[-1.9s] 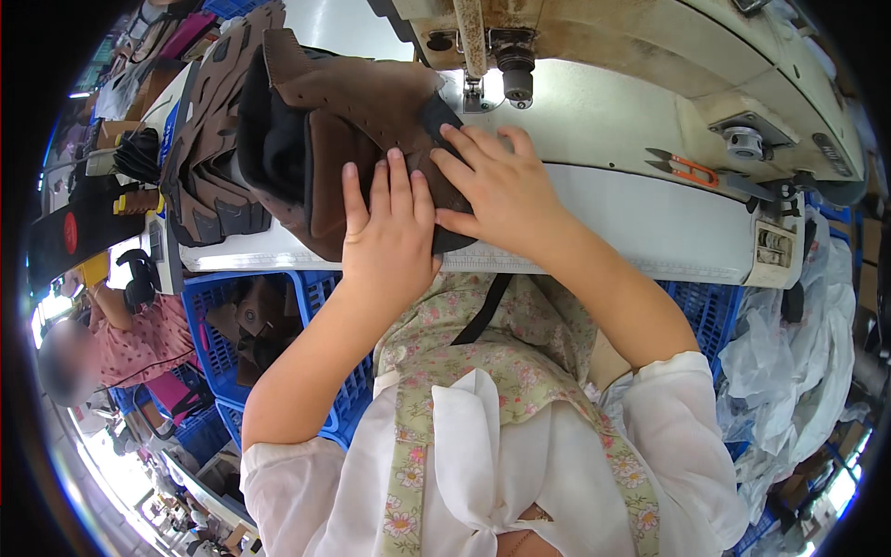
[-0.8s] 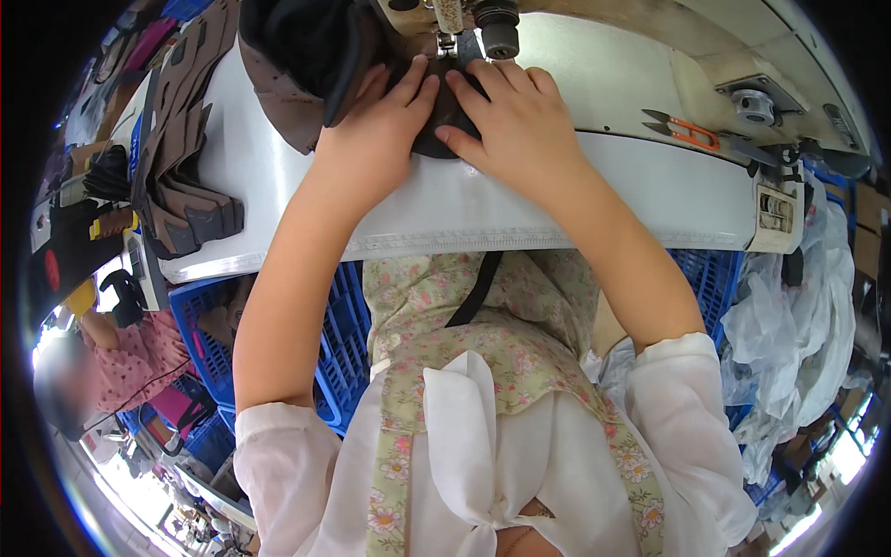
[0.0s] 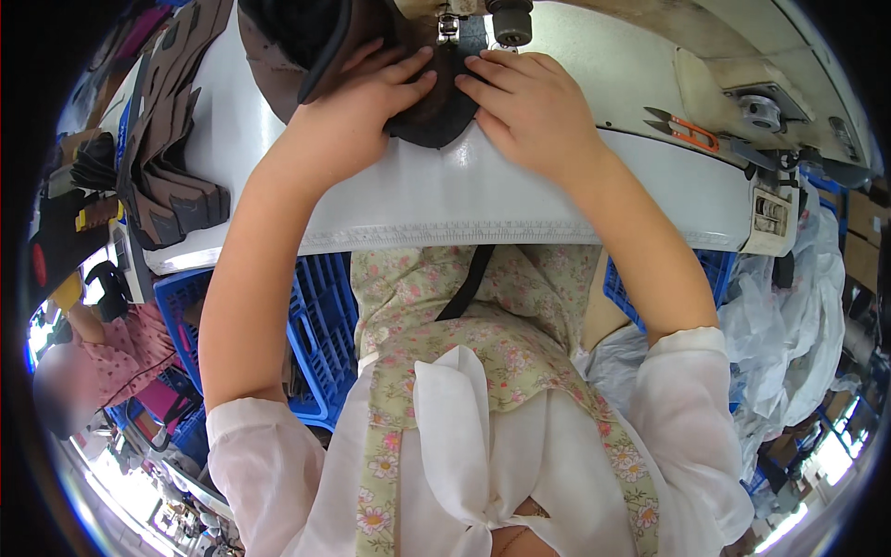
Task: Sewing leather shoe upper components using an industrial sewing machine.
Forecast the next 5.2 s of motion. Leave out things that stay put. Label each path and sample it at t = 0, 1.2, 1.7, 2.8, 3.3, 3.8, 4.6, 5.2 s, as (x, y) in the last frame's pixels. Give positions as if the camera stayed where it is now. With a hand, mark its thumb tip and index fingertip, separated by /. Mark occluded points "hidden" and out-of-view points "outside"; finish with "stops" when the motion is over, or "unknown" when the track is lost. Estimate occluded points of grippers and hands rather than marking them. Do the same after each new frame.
brown leather shoe upper with black lining: (355, 58) (356, 49) (351, 42) (352, 45) (346, 44) (351, 39) stops
left hand: (360, 110)/(431, 70) (383, 128)/(431, 89) (385, 118)/(429, 80) (374, 117)/(430, 79) (387, 118)/(429, 82) (383, 122)/(427, 85) (387, 119)/(429, 84) (395, 109)/(432, 78)
right hand: (480, 111)/(468, 80) (491, 95)/(478, 74) (494, 92)/(481, 75) (499, 93)/(471, 70) (498, 96)/(476, 75) (497, 93)/(464, 67) (494, 100)/(489, 87) (499, 90)/(473, 67)

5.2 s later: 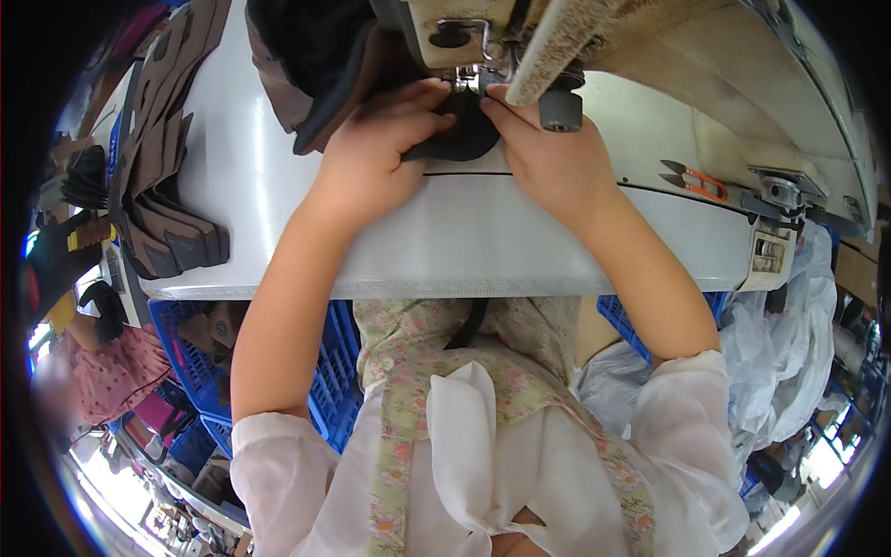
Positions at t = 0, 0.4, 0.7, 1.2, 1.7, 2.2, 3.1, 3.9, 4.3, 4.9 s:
brown leather shoe upper with black lining: (362, 72) (366, 67) (369, 62) (362, 58) (359, 59) (360, 65) (357, 64) (331, 61) (346, 49) (351, 42)
left hand: (406, 151)/(446, 119) (411, 138)/(446, 108) (409, 133)/(443, 106) (407, 139)/(444, 105) (408, 149)/(445, 110) (405, 161)/(446, 124) (408, 157)/(446, 125) (397, 143)/(429, 115) (403, 136)/(433, 109) (403, 138)/(437, 112)
right hand: (516, 135)/(491, 109) (518, 133)/(491, 102) (517, 131)/(492, 104) (512, 136)/(503, 118) (514, 139)/(502, 121) (507, 144)/(491, 124) (510, 146)/(482, 123) (604, 187)/(601, 170) (837, 214)/(828, 194) (833, 218)/(834, 206)

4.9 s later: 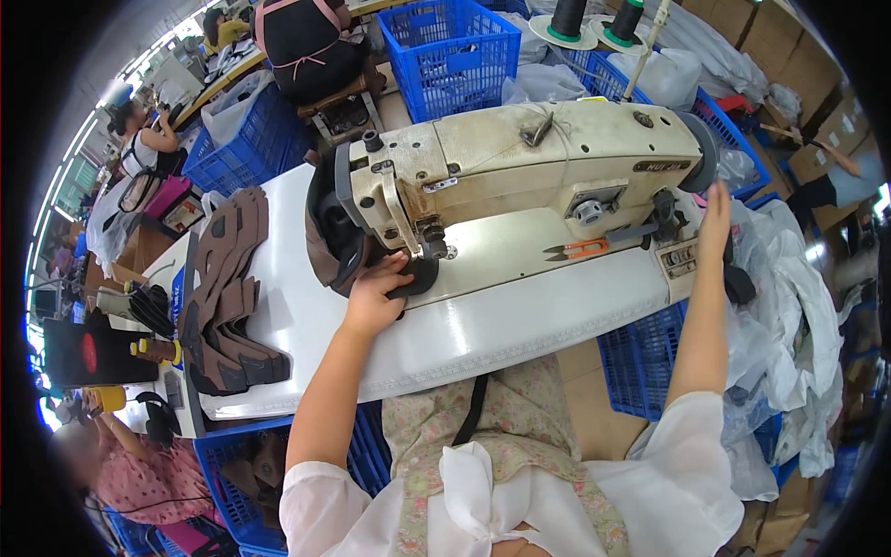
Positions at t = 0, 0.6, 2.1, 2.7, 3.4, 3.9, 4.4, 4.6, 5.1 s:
brown leather shoe upper with black lining: (348, 244) (342, 245) (341, 240) (327, 249) (307, 270) (306, 269) (307, 270) (304, 268) (294, 266)
orange thread snips: (576, 249) (576, 249) (380, 282) (441, 322) (382, 294) (375, 292) (373, 291) (375, 287) (362, 289)
left hand: (391, 300)/(406, 280) (390, 298)/(404, 277) (423, 299)/(403, 261) (382, 309)/(378, 277) (359, 342)/(360, 305) (358, 342)/(361, 307) (359, 340)/(361, 306) (353, 342)/(358, 305) (337, 320)/(330, 299)
right hand: (708, 182)/(709, 172) (714, 160)/(711, 165) (370, 274)/(411, 219) (423, 313)/(418, 284) (390, 303)/(389, 287) (383, 300)/(383, 288) (382, 298)/(381, 286) (381, 295)/(384, 285) (379, 296)/(372, 289)

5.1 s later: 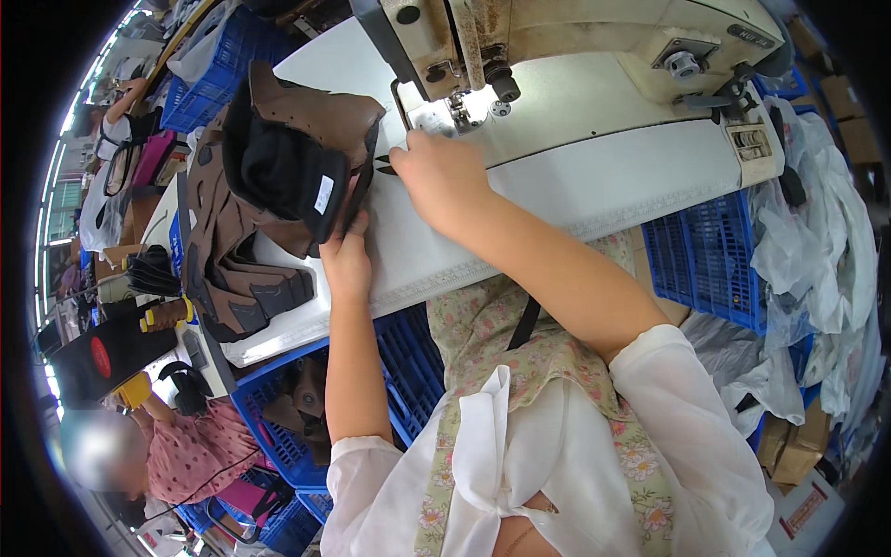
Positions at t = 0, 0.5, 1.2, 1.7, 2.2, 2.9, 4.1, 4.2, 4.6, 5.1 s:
brown leather shoe upper with black lining: (299, 156) (301, 161) (309, 158) (297, 154) (295, 145) (293, 147) (182, 218) (172, 236) (170, 337) (291, 555)
orange thread snips: (393, 164) (432, 140) (400, 157) (421, 139) (400, 142) (404, 136) (421, 214) (418, 232) (416, 304) (268, 300)
left hand: (364, 209)/(351, 186) (377, 235)/(384, 191) (389, 235)/(397, 198) (353, 231)/(343, 201) (312, 239)/(303, 214) (325, 245)/(319, 226) (159, 255)/(157, 222) (151, 273)/(146, 237) (157, 362)/(140, 312) (241, 465)/(206, 409)
right hand: (415, 170)/(405, 164) (443, 156)/(446, 149) (396, 173)/(403, 154) (415, 158)/(423, 135) (393, 161)/(405, 141) (397, 153)/(410, 136) (426, 248)/(418, 202) (424, 268)/(412, 220) (416, 332)/(391, 290) (280, 343)/(273, 297)

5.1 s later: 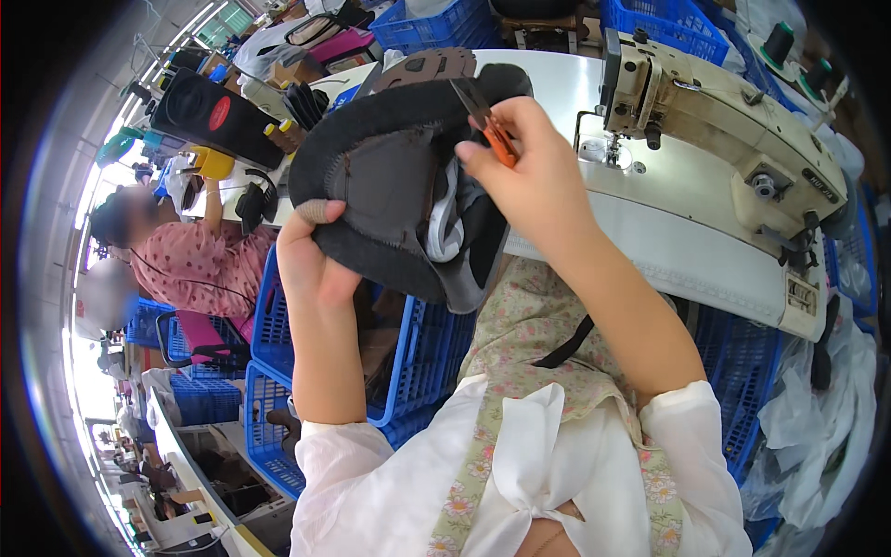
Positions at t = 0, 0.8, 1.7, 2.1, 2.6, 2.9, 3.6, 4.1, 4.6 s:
brown leather shoe upper with black lining: (406, 188) (373, 256) (341, 273) (183, 318) (358, 364) (349, 373) (349, 373) hidden hidden
orange thread snips: (487, 125) (472, 176) (550, 163) (532, 196) (533, 205) (506, 213) (548, 224) (621, 266) (787, 295)
brown leather shoe upper with black lining: hidden hidden hidden hidden (326, 469) (326, 469) (317, 482) (261, 285) (461, 162)
left hand: (326, 210)/(345, 159) (320, 257)/(344, 198) (281, 276)/(295, 229) (171, 363)/(152, 350) (405, 322)/(403, 306) (337, 388)/(327, 381) (308, 496)/(316, 501) (216, 345)/(209, 335) (364, 221)/(350, 201)
right hand: (468, 151)/(487, 129) (499, 183)/(490, 159) (521, 195)/(526, 145) (515, 218)/(522, 178) (522, 226)/(519, 196) (506, 231)/(501, 207) (543, 234)/(535, 217) (630, 274)/(623, 259) (789, 303)/(792, 286)

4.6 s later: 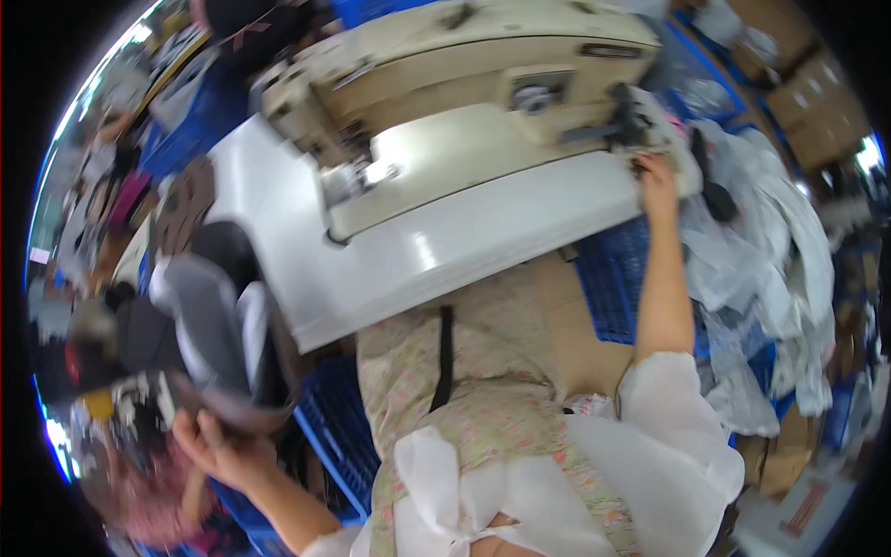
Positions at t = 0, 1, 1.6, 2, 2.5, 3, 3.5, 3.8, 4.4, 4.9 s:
brown leather shoe upper with black lining: (216, 327) (285, 353) (313, 365) (346, 372) (346, 377) (354, 382) (379, 392) (497, 370) (610, 380) (601, 364)
clear plastic bag: hidden hidden hidden hidden hidden hidden (741, 319) (741, 319) (732, 322) (761, 342)
left hand: (203, 412)/(185, 400) (273, 393)/(264, 361) (284, 428)/(292, 362) (324, 426)/(330, 367) (338, 426)/(334, 362) (325, 446)/(319, 402) (303, 437)/(280, 420) (355, 413)/(347, 387) (452, 404)/(434, 375) (450, 381)/(436, 355)
right hand: (648, 174)/(642, 157) (366, 291)/(354, 275) (320, 378)/(304, 357) (397, 399)/(371, 381) (399, 352)/(381, 317) (404, 325)/(391, 311) (408, 345)/(402, 334) (467, 318)/(454, 316) (738, 330)/(739, 339) (695, 330)/(698, 330)

